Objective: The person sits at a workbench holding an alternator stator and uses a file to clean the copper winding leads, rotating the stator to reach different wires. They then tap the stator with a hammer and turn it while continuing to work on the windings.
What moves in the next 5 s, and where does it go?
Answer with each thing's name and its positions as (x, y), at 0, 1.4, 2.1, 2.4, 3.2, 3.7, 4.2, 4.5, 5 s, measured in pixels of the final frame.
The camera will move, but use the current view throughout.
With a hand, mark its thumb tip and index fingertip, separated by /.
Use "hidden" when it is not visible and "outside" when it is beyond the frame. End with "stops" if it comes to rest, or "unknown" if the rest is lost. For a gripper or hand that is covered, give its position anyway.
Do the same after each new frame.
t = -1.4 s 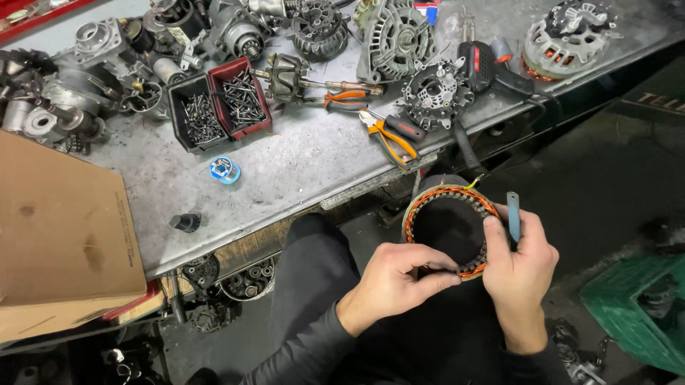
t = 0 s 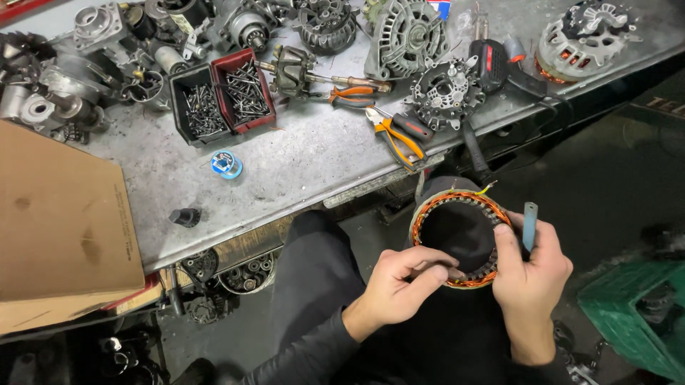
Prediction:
copper-wound alternator stator: (461, 236) (341, 233) (291, 251) (302, 244) (323, 256) (423, 209) (503, 256) (500, 267) (498, 264)
long metal file: (529, 233) (364, 181) (365, 136) (352, 145) stops
soft-faced hammer with black grip: hidden hidden hidden hidden (505, 49) (658, 101) (640, 290) (598, 325) (614, 333)
left hand: (442, 270)/(453, 263) (296, 217)/(319, 203) (245, 246)/(264, 241) (260, 242)/(279, 226) (286, 239)/(304, 230) (363, 176)/(393, 189) (551, 223)/(491, 229) (531, 209)/(496, 228) (512, 205)/(479, 224)
right hand: (503, 225)/(513, 214) (374, 185)/(383, 179) (323, 154)/(307, 144) (449, 119)/(456, 105) (505, 90)/(527, 97) (566, 169)/(607, 138) (625, 333)/(649, 306) (585, 348)/(611, 320) (597, 351)/(624, 321)

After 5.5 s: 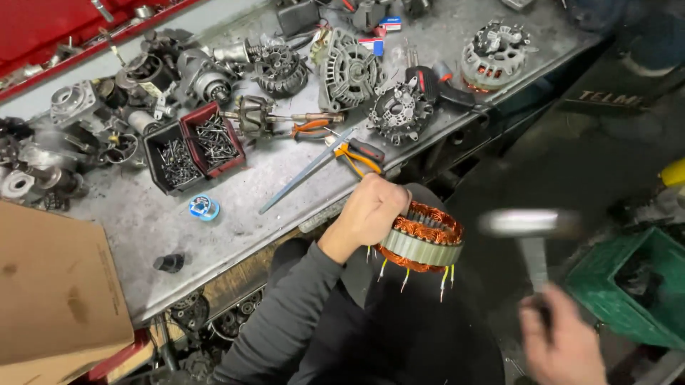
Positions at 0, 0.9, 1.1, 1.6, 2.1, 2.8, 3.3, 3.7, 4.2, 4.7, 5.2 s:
copper-wound alternator stator: (421, 238) (422, 259) (427, 260) (436, 257) (444, 253) (443, 255) (436, 252) (433, 249) (438, 253) (448, 193) (422, 177)
soft-faced hammer with black grip: (538, 282) (518, 266) (517, 264) (502, 262) (479, 218) (477, 215) (505, 246) (501, 267) (525, 254) (495, 181) (625, 207)
left hand: (407, 192)/(388, 213) (412, 284)/(384, 253) (421, 301)/(386, 262) (425, 296)/(388, 253) (441, 277)/(442, 171) (430, 303)/(417, 173) (417, 267)/(389, 173) (392, 284)/(384, 166) (417, 208)/(422, 230) (395, 131)/(413, 180) (384, 146)/(410, 144)
right hand: (527, 313)/(539, 290) (520, 291)/(510, 277) (522, 286)/(507, 277) (509, 282)/(494, 275) (495, 239)/(478, 230) (504, 232)/(478, 220) (541, 270)/(509, 247) (540, 287)/(516, 255) (514, 298)/(521, 266) (498, 173)/(481, 180) (608, 219)/(604, 217)

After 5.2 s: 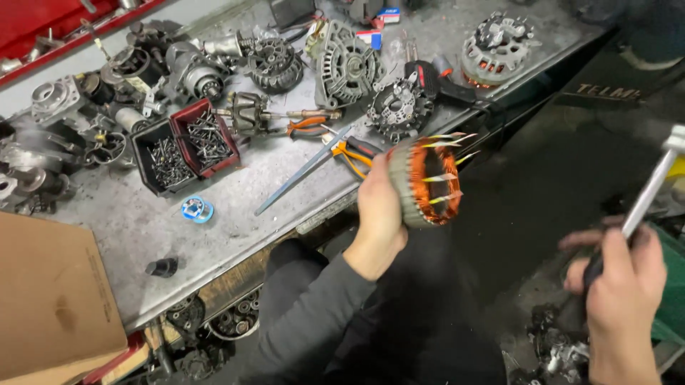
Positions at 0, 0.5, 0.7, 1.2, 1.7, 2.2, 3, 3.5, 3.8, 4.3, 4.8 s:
copper-wound alternator stator: (425, 183) (422, 202) (415, 197) (407, 213) (436, 243) (437, 236) (426, 202) (416, 206) (417, 213) (406, 217) (395, 218)
soft-faced hammer with black grip: (634, 216) (491, 280) (503, 269) (492, 253) (539, 258) (560, 246) (488, 273) (505, 276) (519, 226) (455, 68) (446, 64)
left hand: (386, 151)/(413, 148) (375, 187)/(400, 171) (371, 190)/(395, 173) (358, 192)/(375, 208) (395, 206)/(422, 208) (411, 204)/(435, 206) (377, 181)/(401, 175) (368, 191)/(390, 189) (366, 201)/(393, 200) (354, 214)/(381, 215) (345, 215)/(368, 226)
right hand: (616, 228)/(612, 225) (482, 283)/(487, 279) (490, 269)/(493, 269) (483, 262)/(478, 275) (537, 276)/(530, 284) (563, 260)/(568, 257) (496, 282)/(509, 274) (508, 280)/(518, 274) (518, 240)/(520, 233) (453, 89)/(470, 73) (442, 77)/(462, 63)

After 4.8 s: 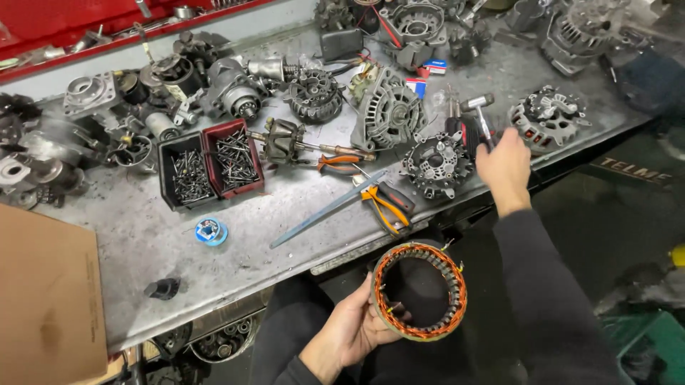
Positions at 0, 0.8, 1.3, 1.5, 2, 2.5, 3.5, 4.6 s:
copper-wound alternator stator: (418, 292) (481, 369) (498, 344) (493, 325) (450, 300) (431, 292) (402, 300) (388, 293)
soft-faced hammer with black grip: (487, 134) (483, 172) (483, 172) (483, 172) (490, 134) (523, 155) (477, 384) outside
left hand: (365, 277)/(389, 295) (405, 268)/(466, 304) (420, 294)/(468, 273) (415, 341)/(457, 276) (375, 314)/(455, 276) (356, 311)/(442, 265) (328, 338)/(401, 255) (316, 324)/(396, 260)
right hand: (481, 146)/(504, 137) outside/(558, 372) (587, 371)/(558, 319) (595, 351)/(557, 317) (494, 163)/(509, 149) (511, 171)/(516, 165) outside outside

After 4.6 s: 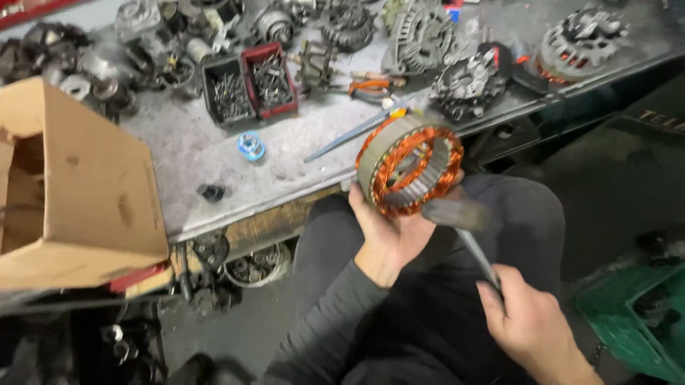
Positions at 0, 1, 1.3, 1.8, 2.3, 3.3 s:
copper-wound alternator stator: (409, 166) (419, 167) (423, 167) (417, 166) (416, 172) (409, 173)
soft-faced hammer with black grip: (485, 267) (496, 237) (502, 223) (473, 241) (460, 248) (448, 257)
left hand: (345, 185)/(417, 143) (353, 179)/(425, 146) (364, 176)/(432, 148) (359, 173)/(424, 149) (365, 180)/(415, 156) (359, 184)/(417, 162)
right hand: (483, 288)/(489, 272) (499, 261)/(515, 254) (512, 238)/(527, 221) (480, 264)/(473, 265) (462, 267)/(447, 283) (443, 279)/(430, 299)

